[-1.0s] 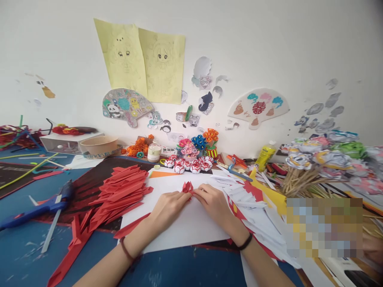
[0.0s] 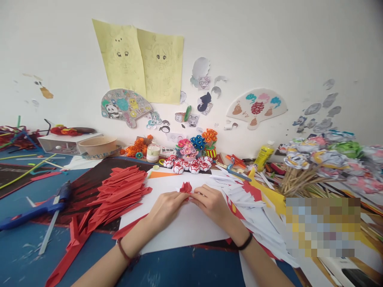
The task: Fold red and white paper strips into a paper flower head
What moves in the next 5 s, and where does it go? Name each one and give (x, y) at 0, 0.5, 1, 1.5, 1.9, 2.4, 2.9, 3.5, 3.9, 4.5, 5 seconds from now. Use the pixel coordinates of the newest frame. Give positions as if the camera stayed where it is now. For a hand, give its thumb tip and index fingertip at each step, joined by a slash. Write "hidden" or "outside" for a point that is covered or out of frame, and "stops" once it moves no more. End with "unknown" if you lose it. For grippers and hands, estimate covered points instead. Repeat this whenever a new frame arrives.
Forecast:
left hand: (186, 201)/(191, 197) (187, 201)/(191, 196) (184, 200)/(193, 194) (185, 199)/(188, 197) (184, 201)/(188, 201) (185, 200)/(188, 200) (187, 202)/(182, 209) (190, 205)/(182, 213) (189, 202)/(189, 205) (188, 197)/(189, 200) (190, 197)/(191, 198)
right hand: (192, 198)/(190, 197) (193, 199)/(190, 198) (194, 197)/(190, 196) (192, 198)/(190, 202) (192, 198)/(189, 199) (193, 197)/(190, 201) (191, 199)/(190, 204) (192, 202)/(192, 208) (200, 202)/(193, 205) (198, 197)/(195, 201) (195, 194)/(195, 200)

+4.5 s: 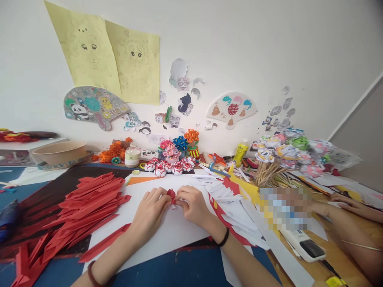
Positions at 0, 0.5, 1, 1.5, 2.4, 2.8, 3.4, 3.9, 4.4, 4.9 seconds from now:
red and white paper flower head: (172, 196) (171, 196) (174, 200) (170, 196) (165, 202) (163, 202) (159, 203) (164, 205) stops
left hand: (169, 201)/(171, 204) (171, 200)/(172, 202) (173, 204)/(175, 209) (169, 197)/(169, 200) (164, 194)/(163, 200) (168, 206)/(168, 204) (166, 197)/(160, 202) (166, 195)/(163, 202) (163, 194)/(161, 201) (162, 193)/(160, 199)
right hand: (179, 200)/(177, 204) (177, 197)/(177, 203) (177, 202)/(177, 208) (171, 203)/(177, 207) (173, 210)/(176, 216) (174, 205)/(171, 207) (167, 208)/(174, 201) (171, 208)/(172, 214) stops

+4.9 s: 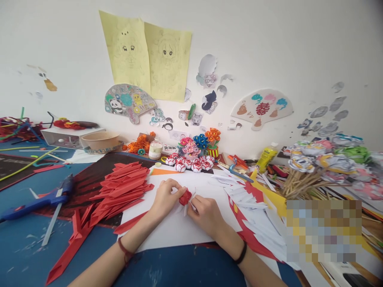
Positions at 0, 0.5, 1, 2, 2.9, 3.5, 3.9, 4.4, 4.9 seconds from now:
left hand: (184, 186)/(182, 192) (188, 200)/(188, 189) (188, 202)/(188, 190) (190, 197)/(191, 193) (191, 200)/(190, 193) (187, 199)/(185, 199) (185, 195)/(186, 199) stops
right hand: (192, 203)/(194, 211) (196, 197)/(193, 202) (196, 198)/(191, 205) (196, 196)/(195, 203) (196, 194)/(194, 201) (189, 204)/(189, 196) (192, 199)/(194, 200) (192, 198)/(192, 200) (192, 197)/(192, 198)

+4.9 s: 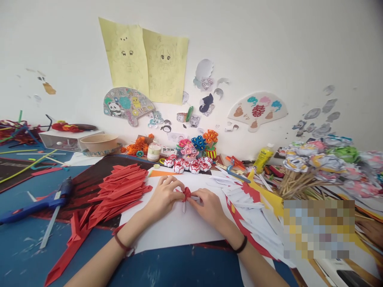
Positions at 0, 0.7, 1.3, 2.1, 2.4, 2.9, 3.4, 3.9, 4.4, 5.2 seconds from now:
right hand: (190, 198)/(190, 199) (190, 200)/(191, 201) (191, 200)/(190, 201) (190, 201)/(188, 205) (190, 202)/(187, 206) (191, 202)/(189, 205) (191, 202)/(187, 207) (191, 202)/(192, 209) (190, 200)/(189, 203) (189, 197)/(189, 203)

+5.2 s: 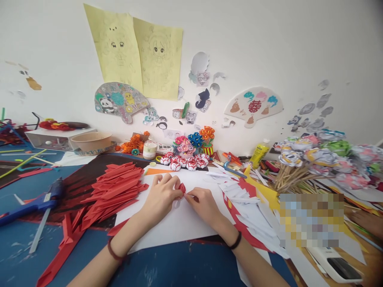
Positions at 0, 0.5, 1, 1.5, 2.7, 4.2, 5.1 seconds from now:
red and white paper flower head: (181, 190) (181, 193) (184, 194) (185, 195) (188, 194) (184, 198) (187, 195)
left hand: (179, 192)/(179, 199) (178, 189)/(174, 185) (183, 198)/(182, 182) (185, 198)/(184, 191) (182, 198)/(186, 192) (183, 200)/(185, 196) (187, 198)/(186, 193)
right hand: (186, 195)/(186, 201) (187, 198)/(187, 202) (191, 193)/(185, 196) (195, 191)/(185, 186) (192, 204)/(185, 190) (188, 204)/(180, 186) (189, 202)/(184, 188)

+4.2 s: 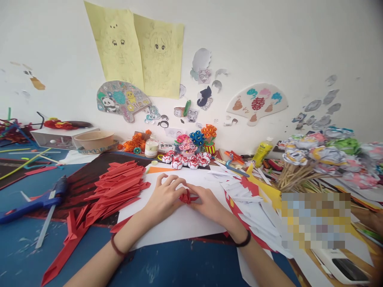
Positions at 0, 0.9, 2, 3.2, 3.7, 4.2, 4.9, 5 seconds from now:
left hand: (185, 199)/(187, 195) (188, 196)/(188, 191) (184, 194)/(187, 189) (187, 202)/(185, 207) (189, 205)/(186, 211) (186, 201)/(182, 205) (185, 197)/(180, 201) (185, 197)/(180, 200)
right hand: (190, 202)/(181, 184) (191, 200)/(185, 186) (183, 195)/(186, 191) (191, 188)/(192, 192) (191, 186)/(193, 192) (194, 191)/(194, 190) (191, 191)/(191, 191) (192, 190)/(190, 191)

